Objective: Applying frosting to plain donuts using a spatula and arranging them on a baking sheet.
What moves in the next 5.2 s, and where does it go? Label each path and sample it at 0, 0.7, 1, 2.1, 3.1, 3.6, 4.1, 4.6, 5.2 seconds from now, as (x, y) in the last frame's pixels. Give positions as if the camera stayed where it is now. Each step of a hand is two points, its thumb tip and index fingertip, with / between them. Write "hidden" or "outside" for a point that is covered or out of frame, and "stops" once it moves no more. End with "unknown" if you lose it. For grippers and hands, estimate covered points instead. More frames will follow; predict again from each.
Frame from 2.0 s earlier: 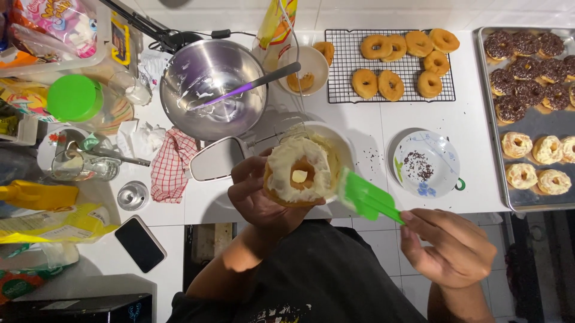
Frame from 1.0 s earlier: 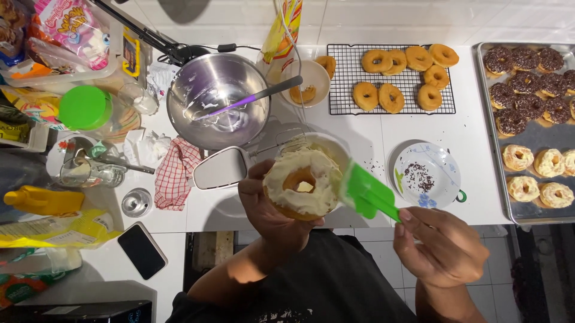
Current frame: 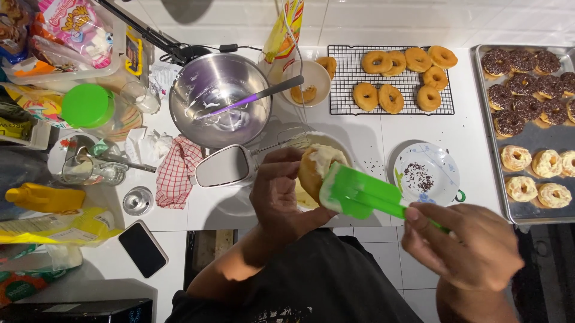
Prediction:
green spatula: (370, 195) (385, 179) (392, 178) (364, 189) (409, 188) (372, 181) (374, 205) (380, 178) (348, 173)
ring donut with white frosting: (322, 174) (331, 210) (331, 212) (316, 228) (329, 193) (338, 210) (336, 207) (338, 211) (292, 182)
left hand: (338, 207)/(298, 168) (319, 240)/(317, 180) (319, 242)/(316, 184) (309, 227)/(317, 200) (302, 208)/(318, 162) (314, 209)/(329, 170) (308, 206)/(332, 177) (314, 218)/(335, 179) (267, 188)/(297, 161)
right hand: (411, 218)/(417, 216) (443, 201)/(443, 193) (451, 217)/(447, 199) (419, 204)/(425, 200) (456, 213)/(459, 212) (435, 196)/(431, 188) (435, 220)/(424, 204) (448, 200)/(442, 187) (379, 186)/(382, 186)

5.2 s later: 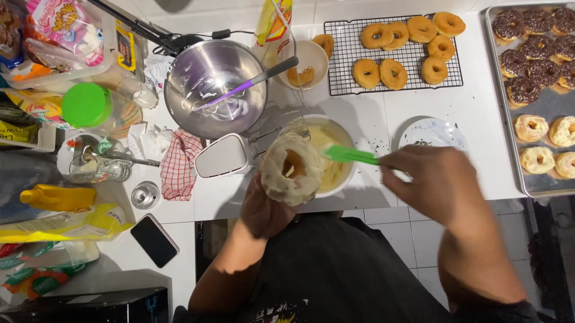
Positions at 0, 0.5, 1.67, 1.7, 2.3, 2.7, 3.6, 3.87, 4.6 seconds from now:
green spatula: (350, 155) (326, 164) stops
ring donut with white frosting: (292, 168) (315, 181) outside outside outside stops
golden ring donut: (434, 70) (434, 70) (434, 70) (434, 70) (434, 70) (434, 70) (439, 63) (459, 67) (427, 154)
left hand: (264, 174)/(295, 146) (325, 200)/(303, 168) outside outside (556, 152)/(537, 128) (463, 203)/(443, 199) (367, 198)/(345, 182) (368, 195)/(346, 176) (417, 158)/(423, 150)
right hand: (380, 166)/(383, 166) (367, 186)/(346, 184) outside outside outside (532, 82)/(537, 63) (444, 71)/(442, 66) (488, 56)/(458, 57) (455, 128)/(425, 151)

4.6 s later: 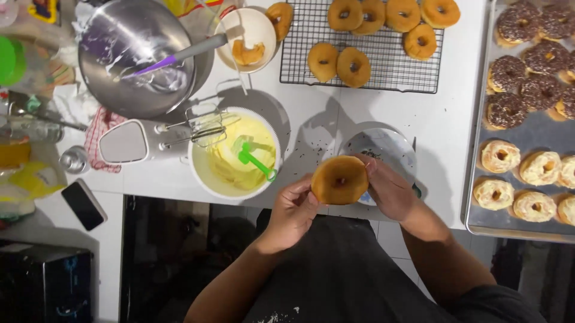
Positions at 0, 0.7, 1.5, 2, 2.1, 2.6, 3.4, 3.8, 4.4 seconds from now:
green spatula: (254, 160) (254, 160) (254, 160) (243, 153) (239, 148) (243, 166) (237, 165) (251, 172) (252, 174)
golden ring donut: (341, 180) (205, 216) (152, 218) (139, 199) (130, 192) (147, 198) (147, 202) (146, 200) (170, 189)
left hand: (316, 189)/(329, 180) (211, 247)/(185, 190) (156, 248)/(126, 192) (148, 219)/(114, 175) (139, 208)/(107, 173) (155, 215)/(128, 179) (157, 222)/(122, 184) (157, 218)/(123, 186) (167, 214)/(151, 164)
right hand: (375, 159)/(342, 175) (244, 190)/(237, 151) (212, 193)/(218, 164) (251, 162)/(252, 161) (242, 154)/(242, 152) (247, 168)/(247, 163) (249, 164)/(251, 167) (262, 163)/(262, 169) (252, 182)/(247, 171)

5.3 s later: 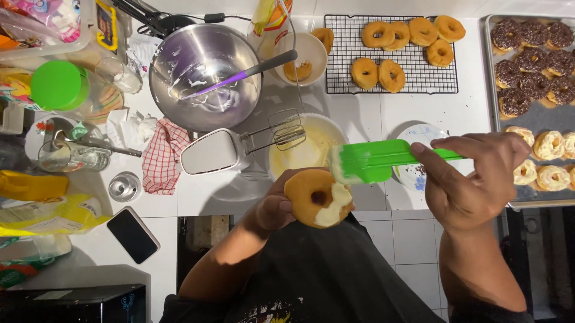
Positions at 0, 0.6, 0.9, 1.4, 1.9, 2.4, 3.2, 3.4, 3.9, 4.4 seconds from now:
green spatula: (385, 159) (381, 168) (398, 164) (414, 170) (420, 173) (409, 176) (413, 184) (384, 193) (414, 192) (390, 194)
golden ring donut: (318, 197) (330, 209) (337, 211) (338, 211) (335, 197) (339, 200) (325, 193) (325, 189) (329, 190) (330, 203)
left hand: (294, 207)/(338, 180) (299, 205)/(359, 184) (308, 221)/(349, 210) (312, 232)/(340, 212) (318, 235)/(337, 161) (336, 250)/(322, 165) (350, 207)/(289, 179) (354, 216)/(284, 180) (338, 216)/(294, 199) (317, 212)/(289, 233)
right hand: (441, 152)/(412, 149) (449, 150)/(418, 151) (456, 153)/(430, 156) (458, 158)/(444, 166) (444, 171)/(446, 178) (440, 169)/(442, 178) (444, 179)/(439, 184) (425, 187)/(420, 191) (445, 196)/(439, 195) (437, 195)/(427, 195)

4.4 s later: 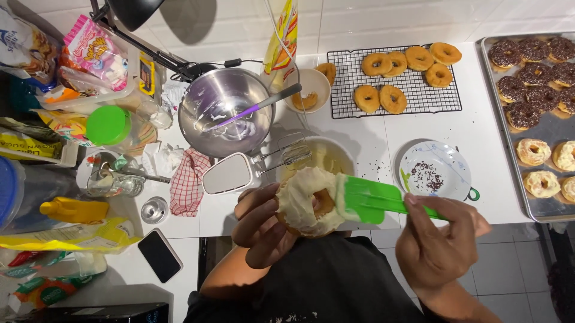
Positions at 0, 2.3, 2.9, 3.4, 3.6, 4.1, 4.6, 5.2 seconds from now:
green spatula: (377, 200) (390, 155) (388, 153) (397, 161) (393, 163) (382, 164) (389, 174) (403, 162)
golden ring donut: (312, 202) (336, 219) (345, 217) (340, 199) (339, 199) (322, 192) (321, 190) (323, 184)
left hand: (303, 211)/(277, 226) (311, 182)/(360, 202) (319, 183)/(330, 219) (311, 199)/(339, 178) (310, 206)/(340, 177) (294, 188)/(325, 176) (291, 187)/(319, 167) (293, 178)/(322, 167)
right hand: (421, 200)/(409, 198) (454, 135)/(412, 140) (449, 133)/(415, 137) (440, 163)/(415, 159) (447, 166)/(413, 160) (440, 169)/(409, 161) (446, 179)/(421, 170) (435, 172)/(426, 162)

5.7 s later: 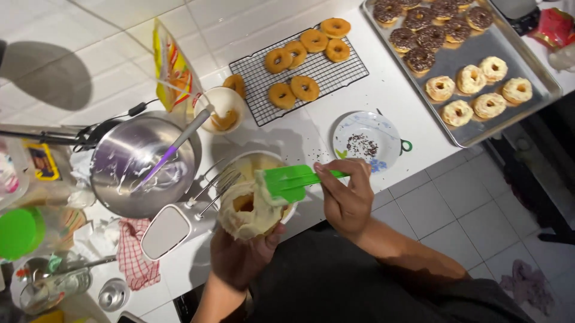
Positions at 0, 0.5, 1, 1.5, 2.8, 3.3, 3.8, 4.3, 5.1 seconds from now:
green spatula: (295, 179) (315, 175) (294, 190) (299, 197) (279, 212) (251, 187) (259, 208) (259, 215) (280, 184)
golden ring donut: (250, 207) (238, 189) (225, 197) (218, 210) (202, 221) (151, 236) (177, 228) (197, 216) (185, 220)
left hand: (226, 214)/(253, 190) (224, 217)/(224, 177) (223, 228)/(207, 187) (242, 233)/(183, 222) (222, 229)/(164, 250) (164, 254)/(131, 242) (178, 254)/(162, 230) (203, 244)/(176, 217) (184, 246)/(171, 212)
right hand: (324, 173)/(317, 166) (342, 167)/(334, 167) (324, 184)/(316, 186) (311, 200)/(309, 196) (306, 217)/(303, 215) (270, 195)/(269, 194) (284, 214)/(277, 208) (289, 221)/(288, 225) (313, 197)/(308, 199)

